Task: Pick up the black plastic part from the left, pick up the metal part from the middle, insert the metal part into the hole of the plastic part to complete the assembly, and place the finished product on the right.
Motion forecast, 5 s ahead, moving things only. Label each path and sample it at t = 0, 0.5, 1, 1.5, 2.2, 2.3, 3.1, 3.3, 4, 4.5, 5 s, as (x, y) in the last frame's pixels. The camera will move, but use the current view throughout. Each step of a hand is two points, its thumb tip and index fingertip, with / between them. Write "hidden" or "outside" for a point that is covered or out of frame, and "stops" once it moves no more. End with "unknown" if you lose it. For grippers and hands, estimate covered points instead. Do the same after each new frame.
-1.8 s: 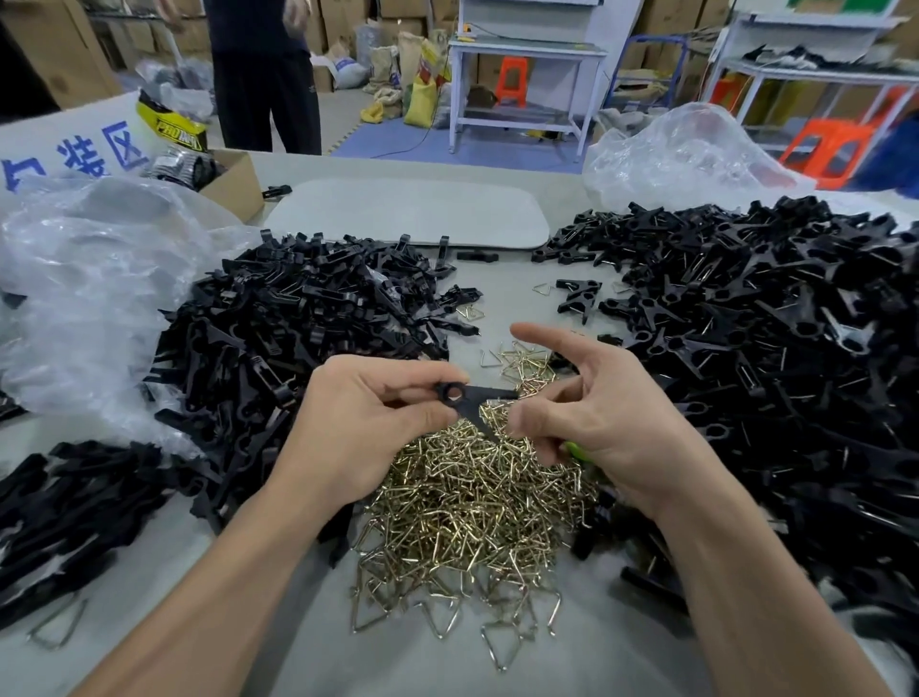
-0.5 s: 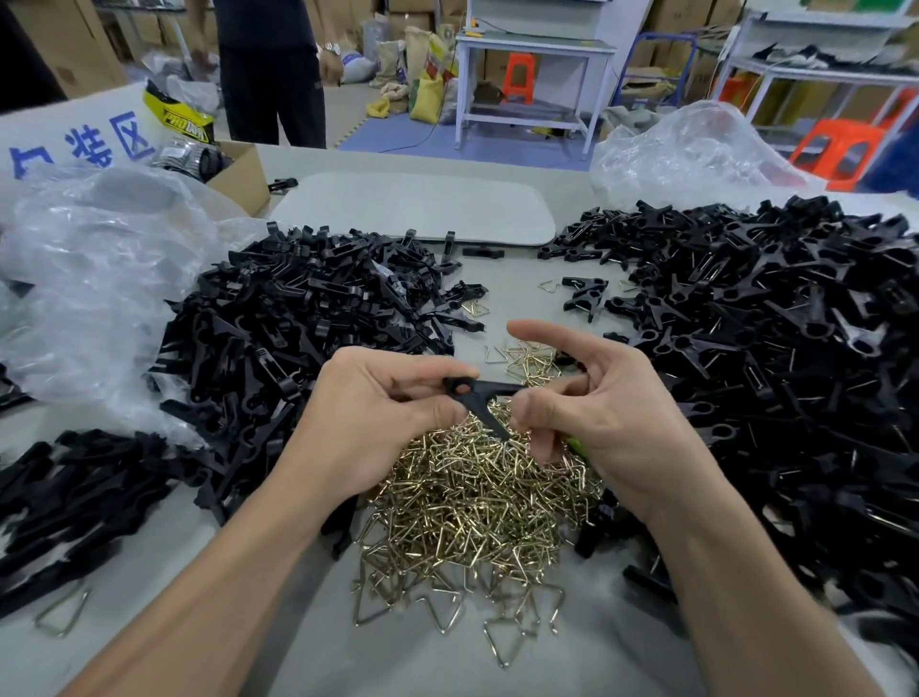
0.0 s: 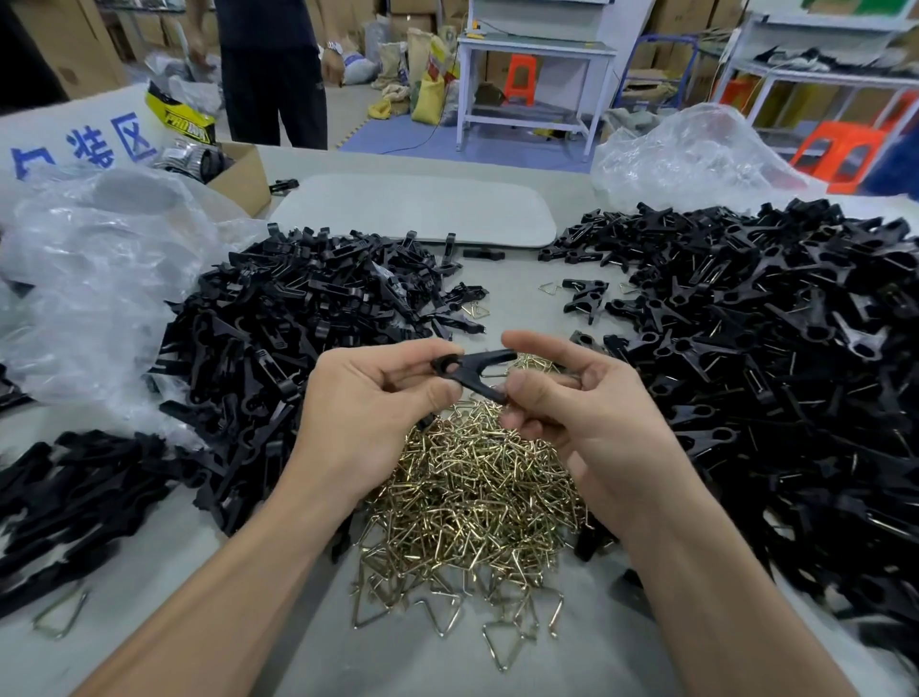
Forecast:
black plastic clip: (470, 369) (474, 381) (469, 380) (473, 383) (481, 377) (484, 378) (806, 174) hidden hidden hidden hidden
black plastic clip: hidden hidden hidden hidden hidden hidden hidden hidden (454, 369) (474, 372) (475, 376)
left hand: (459, 391)/(458, 344) (460, 399)/(464, 352) (459, 401)/(463, 357) (459, 400)/(465, 348) (476, 396)/(476, 342) (478, 397)/(480, 343) (365, 375)/(397, 377) (392, 392)/(399, 390) (426, 376)/(436, 361) (459, 396)/(467, 345) (480, 411)/(493, 346)
right hand: (507, 384)/(502, 339) (500, 403)/(510, 337) (512, 400)/(511, 333) (504, 405)/(509, 339) (498, 377)/(460, 377) (497, 373)/(445, 383) (736, 235)/(632, 243) (468, 370)/(441, 338) (480, 399)/(468, 372) (490, 400)/(466, 393) (480, 397)/(464, 416)

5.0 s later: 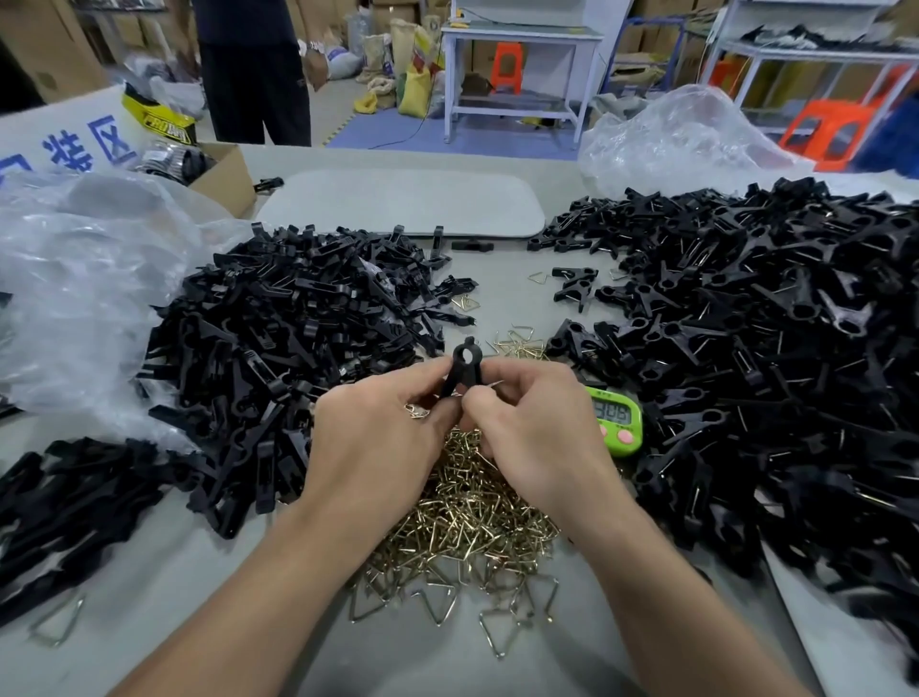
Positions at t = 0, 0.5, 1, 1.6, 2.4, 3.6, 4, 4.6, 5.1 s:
black plastic clip: (464, 366) (480, 403) (399, 320) (385, 315) (448, 368) (394, 332) (424, 347) (409, 344) (408, 349)
brass wire spring: hidden hidden hidden hidden hidden hidden (489, 354) (512, 310) (531, 276)
left hand: (471, 401)/(479, 336) (462, 412)/(508, 356) (391, 341)/(376, 309) (383, 332)/(364, 297) (440, 380)/(442, 335) (394, 346)/(386, 314) (417, 363)/(417, 330) (410, 349)/(406, 324) (414, 357)/(400, 315)
right hand: (470, 387)/(455, 407) (471, 418)/(488, 450) (485, 365)/(468, 356) (418, 366)/(431, 368) (486, 384)/(503, 372) (498, 338)/(492, 348) (506, 343)/(494, 351) (520, 317)/(506, 324) (485, 362)/(481, 366)

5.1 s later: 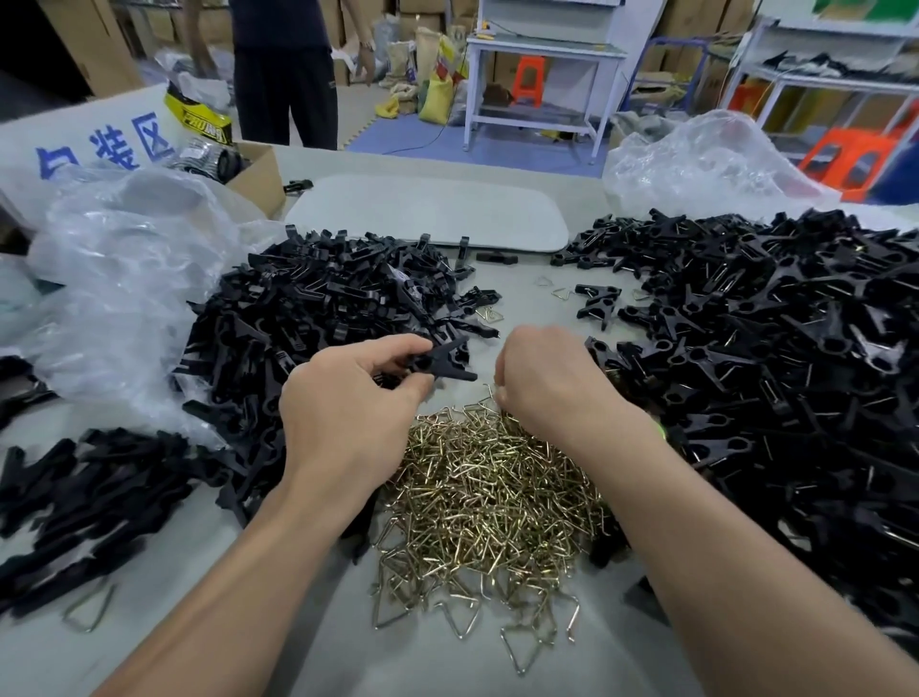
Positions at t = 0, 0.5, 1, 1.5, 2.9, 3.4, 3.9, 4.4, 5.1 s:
black plastic clip: (442, 361) (438, 359) (436, 359) (473, 379) (506, 389) (513, 396) hidden hidden hidden
brass wire spring: hidden hidden hidden (498, 380) (529, 389) hidden hidden hidden hidden
left hand: (446, 368)/(438, 327) (434, 364)/(429, 333) (438, 358)/(431, 319) (459, 388)/(466, 343) (499, 411)/(500, 362) (369, 353)/(398, 306) (440, 385)/(436, 329) (407, 377)/(424, 372) (422, 366)/(423, 330)
right hand: (510, 376)/(506, 380) (513, 375)/(499, 381) (500, 370)/(497, 387) (505, 383)/(500, 396) (521, 386)/(462, 386) (520, 402)/(488, 390) (476, 362)/(452, 317) (499, 363)/(491, 355) (511, 358)/(504, 345)

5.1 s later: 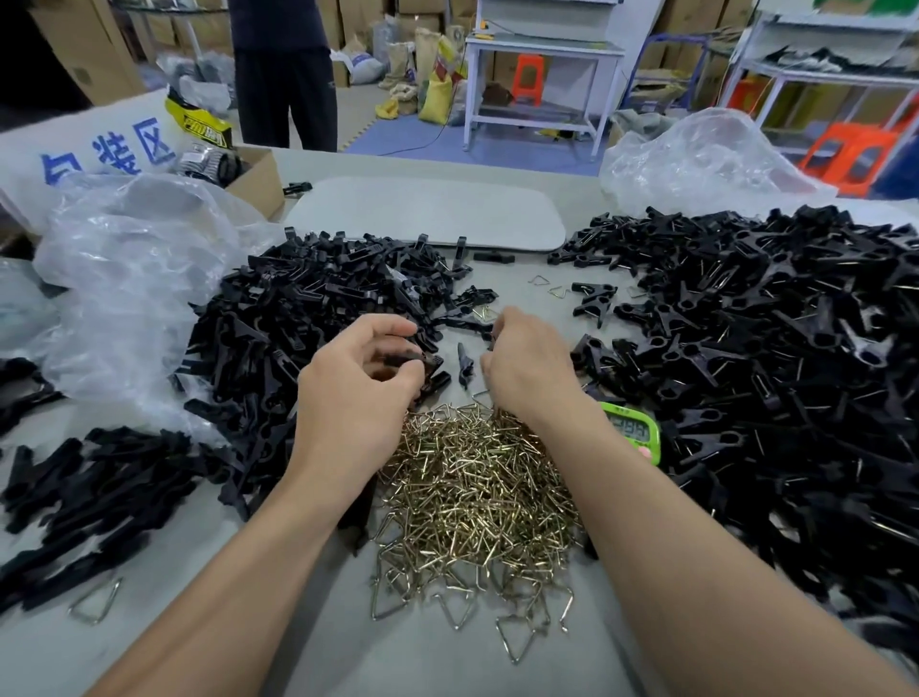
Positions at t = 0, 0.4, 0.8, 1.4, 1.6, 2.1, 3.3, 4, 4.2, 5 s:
black plastic clip: (481, 361) (474, 370) (491, 372) (483, 385) (484, 393) (487, 394) (444, 345) (451, 362) (460, 371) (484, 386)
brass wire spring: hidden hidden hidden hidden hidden hidden hidden hidden (538, 369) (506, 390)
left hand: (417, 364)/(417, 329) (439, 344)/(441, 350) (478, 380)/(483, 361) (477, 396)/(475, 355) (483, 416)/(485, 384) (485, 412)/(487, 381) (441, 363)/(439, 328) (444, 376)/(433, 342) (457, 386)/(448, 352) (471, 405)/(480, 351)
right hand: (506, 356)/(500, 343) (480, 389)/(482, 383) (461, 412)/(494, 394) (471, 414)/(470, 394) (476, 416)/(470, 403) (486, 414)/(473, 398) (536, 379)/(523, 360) (539, 365)/(539, 351) (553, 363)/(539, 370) (505, 387)/(511, 338)

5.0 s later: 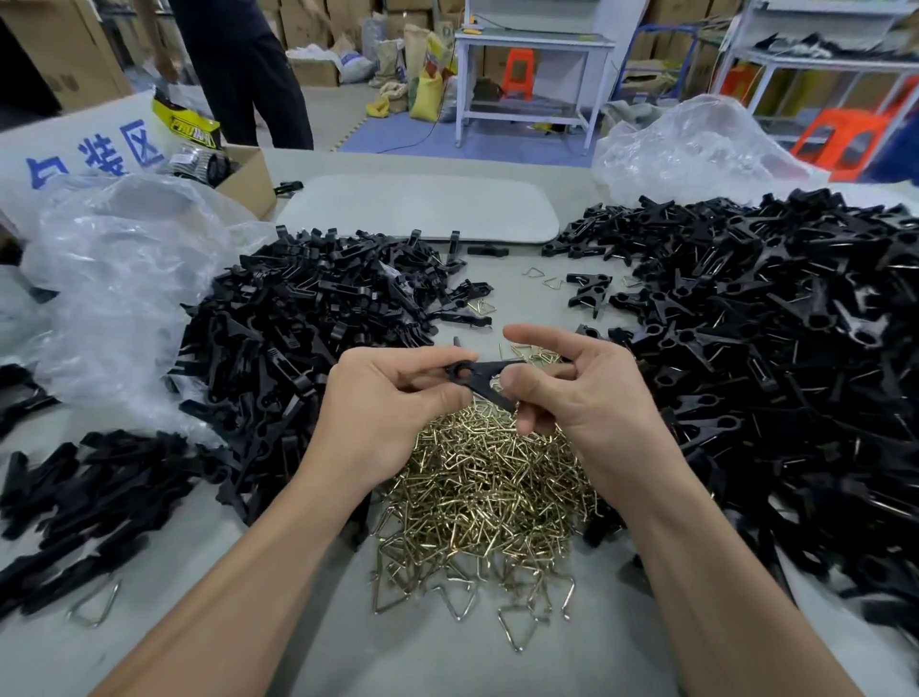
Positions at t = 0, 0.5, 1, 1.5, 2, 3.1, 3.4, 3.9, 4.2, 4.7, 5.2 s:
black plastic clip: (480, 378) (491, 381) (480, 378) (489, 380) (525, 374) hidden hidden hidden hidden hidden hidden
black plastic clip: hidden hidden hidden hidden hidden (427, 362) (476, 356) (472, 363) (472, 366) (478, 365) (490, 380)
left hand: (467, 397)/(475, 343) (487, 394)/(480, 349) (471, 398)/(473, 349) (478, 400)/(480, 345) (373, 355)/(387, 293) (449, 353)/(444, 325) (460, 364)/(469, 387) (456, 386)/(459, 331) (457, 377)/(462, 336) (464, 384)/(468, 344) (469, 368)/(488, 318)
right hand: (500, 378)/(506, 329) (515, 346)/(495, 352) (510, 394)/(492, 377) (498, 381)/(451, 383) (528, 372)/(501, 376) (483, 359)/(497, 368) (479, 359)/(484, 369) (492, 365)/(492, 362) (478, 376)/(477, 381) (471, 375)/(463, 381) (498, 387)/(494, 409)

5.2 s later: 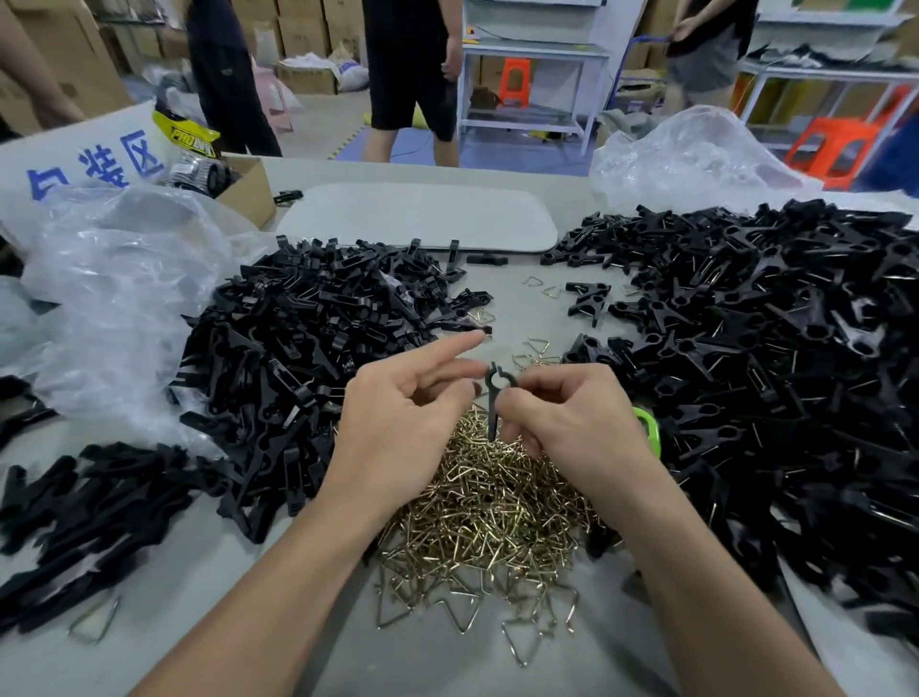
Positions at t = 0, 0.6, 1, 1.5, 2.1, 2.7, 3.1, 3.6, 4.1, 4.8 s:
black plastic clip: (494, 392) (482, 400) (486, 403) (438, 347) (442, 362) (453, 374) (454, 376) (455, 381) (460, 389) (476, 384)
left hand: (472, 380)/(492, 331) (477, 409)/(459, 326) (467, 406)/(496, 356) (436, 367)/(433, 329) (442, 373)/(443, 337) (448, 388)/(456, 360) (451, 388)/(457, 356) (451, 391)/(459, 360) (460, 392)/(472, 370) (468, 397)/(471, 358)
right hand: (502, 399)/(497, 421) (478, 405)/(471, 405) (489, 410)/(498, 438) (488, 426)/(482, 422) (510, 430)/(493, 430) (532, 378)/(527, 345) (533, 400)/(526, 409) (531, 398)/(524, 367) (556, 385)/(522, 352) (532, 372)/(546, 318)

